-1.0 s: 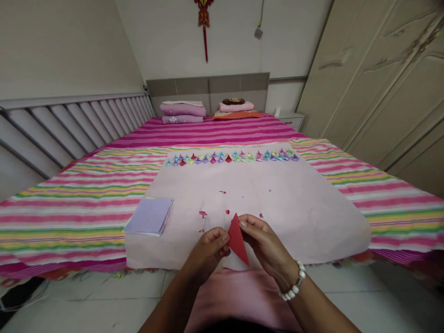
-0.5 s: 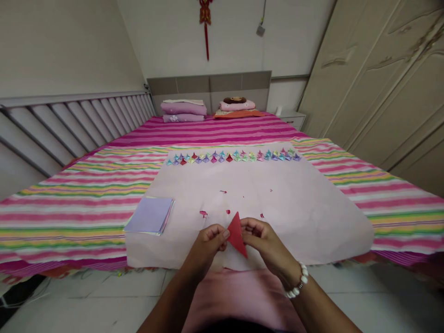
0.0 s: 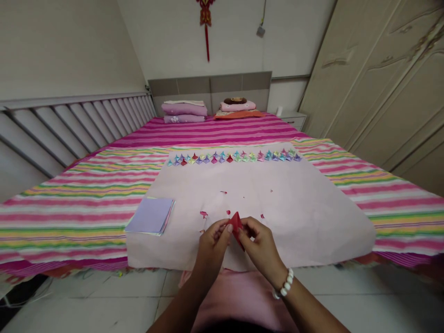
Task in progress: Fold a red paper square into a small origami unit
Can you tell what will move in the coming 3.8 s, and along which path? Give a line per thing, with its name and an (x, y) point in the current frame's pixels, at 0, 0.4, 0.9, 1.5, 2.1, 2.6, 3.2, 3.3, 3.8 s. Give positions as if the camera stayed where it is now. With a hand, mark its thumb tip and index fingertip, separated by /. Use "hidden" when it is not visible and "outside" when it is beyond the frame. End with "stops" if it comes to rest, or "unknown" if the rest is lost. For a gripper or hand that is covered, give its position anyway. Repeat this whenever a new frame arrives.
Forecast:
red folded paper: (236, 223) (233, 227) (234, 230) (234, 229) (235, 230) (240, 235) (245, 239) (245, 240) (242, 243)
left hand: (233, 226)/(232, 221) (236, 230)/(241, 233) (234, 235)/(232, 218) (232, 231)/(238, 219) (231, 232)/(235, 216) (237, 243)/(234, 215) (234, 233)/(236, 223) (234, 232)/(235, 222) (229, 231)/(235, 228)
right hand: (237, 228)/(233, 229) (239, 231)/(228, 223) (239, 232)/(229, 227) (242, 232)/(230, 222) (242, 232)/(238, 222) (242, 232)/(238, 226) (241, 235)/(236, 230) (241, 234)/(237, 231) (236, 239)/(240, 242)

